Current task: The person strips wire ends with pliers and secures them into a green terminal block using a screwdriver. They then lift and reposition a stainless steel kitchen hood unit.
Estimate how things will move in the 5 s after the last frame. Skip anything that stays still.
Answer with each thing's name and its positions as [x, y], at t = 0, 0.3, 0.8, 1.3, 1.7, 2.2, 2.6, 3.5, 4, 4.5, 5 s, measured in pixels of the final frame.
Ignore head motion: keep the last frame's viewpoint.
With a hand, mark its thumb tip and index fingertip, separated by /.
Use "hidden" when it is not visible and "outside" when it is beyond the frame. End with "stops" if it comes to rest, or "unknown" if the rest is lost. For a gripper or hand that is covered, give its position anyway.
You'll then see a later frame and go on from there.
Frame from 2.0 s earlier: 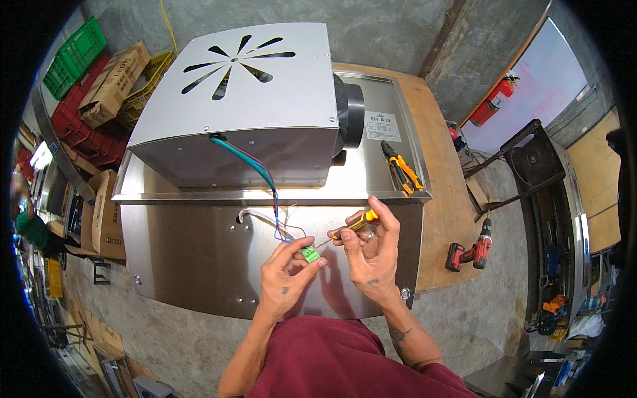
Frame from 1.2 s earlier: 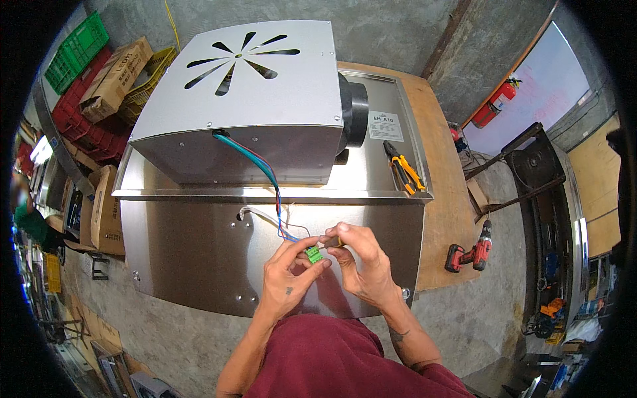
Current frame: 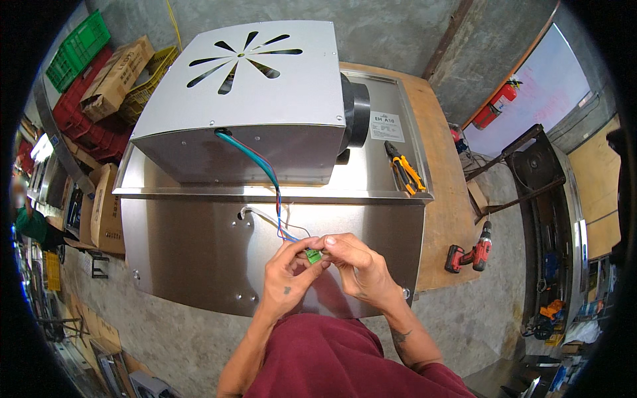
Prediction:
left hand: [324, 264]/[316, 240] [323, 264]/[316, 241] [322, 265]/[316, 240] [321, 264]/[315, 240] [323, 263]/[317, 238] [321, 264]/[315, 240] [324, 265]/[317, 240] [321, 263]/[316, 241] [323, 264]/[317, 241] [325, 266]/[318, 243] [322, 273]/[298, 259]
right hand: [325, 258]/[329, 239] [327, 259]/[326, 237] [326, 258]/[324, 235] [322, 252]/[333, 233] [324, 257]/[331, 234] [327, 254]/[325, 234] [330, 252]/[328, 234] [329, 251]/[332, 233] [326, 250]/[334, 231] [327, 251]/[334, 233] [311, 251]/[321, 236]

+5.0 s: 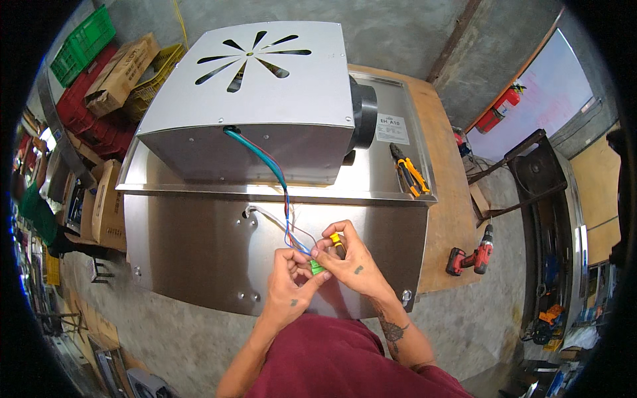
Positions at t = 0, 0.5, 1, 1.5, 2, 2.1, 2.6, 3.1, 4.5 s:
green terminal block: [317, 267] [322, 266] [321, 266] [334, 263] [332, 264] [329, 267] [330, 273] [329, 273] [319, 278]
yellow and black screwdriver: [338, 246] [346, 242] [346, 244] [357, 260] [355, 263] [351, 267] [351, 273] [351, 273] [343, 282]
bundle of colored wires with teal sleeve: [287, 205] [295, 205] [294, 204] [292, 211] [288, 213] [285, 216] [279, 226] [277, 228] [296, 211]
left hand: [326, 273]/[303, 258] [329, 277]/[305, 257] [327, 276]/[303, 257] [289, 256]/[279, 243] [289, 258]/[291, 256] [280, 265]/[285, 264] [288, 286]/[292, 280] [298, 290]/[299, 288] [293, 258]/[291, 251]
right hand: [316, 251]/[326, 236] [323, 243]/[332, 231] [323, 245]/[329, 232] [340, 258]/[334, 253] [335, 260]/[332, 255] [331, 263]/[329, 258] [332, 271]/[329, 265] [332, 271]/[329, 265] [322, 282]/[322, 271]

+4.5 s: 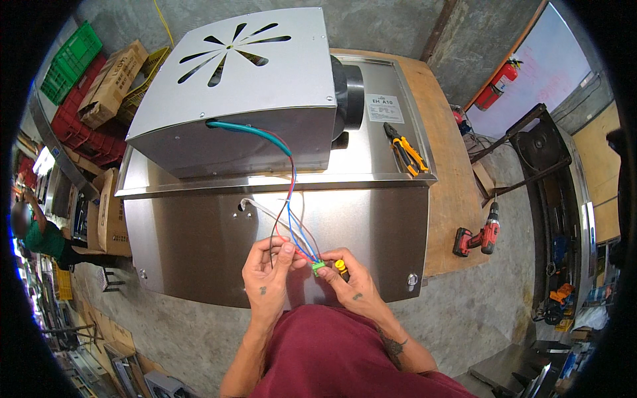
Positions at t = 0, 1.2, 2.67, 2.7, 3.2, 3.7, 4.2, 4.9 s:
green terminal block: [317, 267] [318, 267] [323, 267] [323, 266] [328, 255] stops
yellow and black screwdriver: [342, 270] [342, 270] [367, 247] [370, 243] [373, 247] [362, 250] [346, 249] [336, 244]
bundle of colored wires with teal sleeve: [289, 199] [299, 194] [301, 192] [301, 192] [304, 184] stops
left hand: [287, 247]/[286, 241] [307, 255]/[295, 231] [325, 279]/[320, 256] [325, 278]/[321, 255] [327, 267]/[321, 243] stops
right hand: [320, 270]/[320, 259] [320, 269]/[321, 259] [361, 253]/[355, 232] [365, 250]/[361, 228] [375, 253]/[396, 232] [363, 257]/[377, 238] [343, 255]/[348, 243] [339, 252]/[335, 233]

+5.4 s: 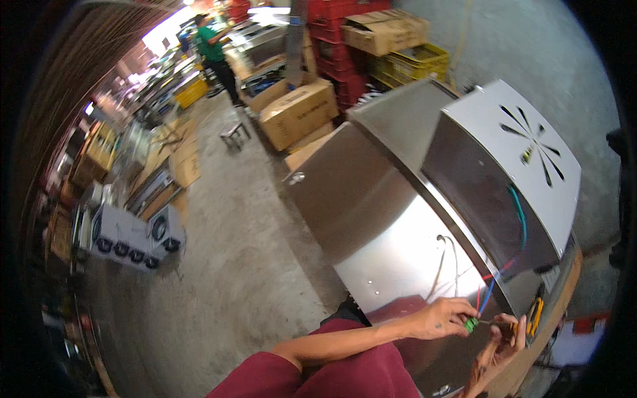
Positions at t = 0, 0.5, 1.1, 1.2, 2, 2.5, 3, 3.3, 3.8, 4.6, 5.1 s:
green terminal block: [471, 323] [475, 321] [464, 322] [464, 324] [462, 324] [463, 325] [462, 326] [462, 327] [460, 329] stops
yellow and black screwdriver: [503, 324] [502, 319] [491, 325] [491, 326] [492, 328] [491, 328] [492, 328] [496, 330] [501, 329] [471, 337] [469, 337]
left hand: [463, 333]/[478, 315] [469, 331]/[480, 314] [456, 331]/[469, 315] [455, 331]/[469, 315] [454, 330]/[467, 315] [455, 331]/[469, 316] [454, 332]/[467, 318] [455, 332]/[467, 318] [452, 334]/[465, 319] [459, 316]/[465, 309] [453, 323]/[455, 321]
right hand: [496, 332]/[521, 316] [490, 328]/[518, 310] [480, 329]/[507, 318] [480, 330]/[507, 318] [482, 332]/[508, 322] [483, 332]/[508, 323] [482, 330]/[507, 323] [483, 327]/[512, 324] [491, 326]/[520, 325] [461, 329]/[482, 318] [457, 330]/[480, 318]

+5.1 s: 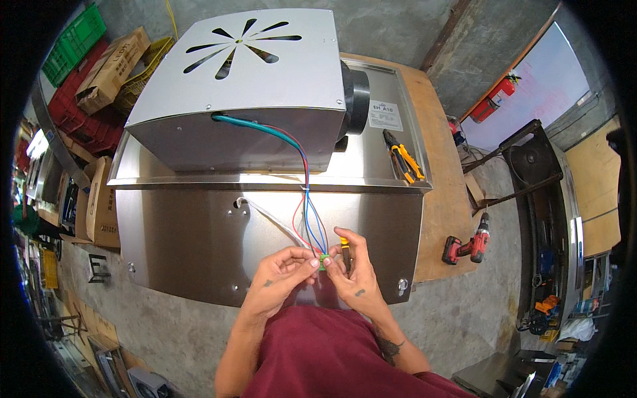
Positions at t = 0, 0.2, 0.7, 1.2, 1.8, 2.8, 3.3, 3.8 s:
left hand: [312, 263]/[314, 257] [307, 255]/[308, 250] [304, 254]/[304, 250] [304, 254]/[308, 254] [309, 257]/[310, 258] [315, 256]/[313, 255] [304, 253]/[305, 250] [308, 249]/[312, 246]

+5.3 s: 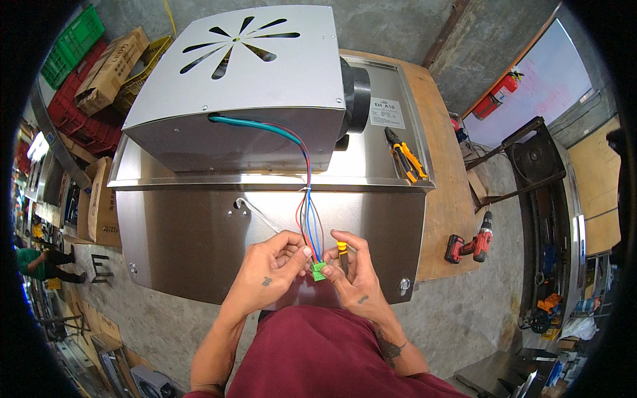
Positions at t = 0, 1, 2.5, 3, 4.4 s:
green terminal block: [318, 271] [318, 269] [322, 253] [324, 253] [321, 257]
yellow and black screwdriver: [343, 258] [343, 256] [352, 224] [347, 233] [333, 245]
left hand: [307, 252]/[309, 248] [308, 249]/[309, 247] [323, 265]/[320, 240] [325, 264]/[322, 240] [321, 269]/[319, 245]
right hand: [325, 269]/[331, 236] [323, 266]/[333, 230] [351, 234]/[374, 199] [338, 242]/[357, 218] [333, 251]/[337, 233]

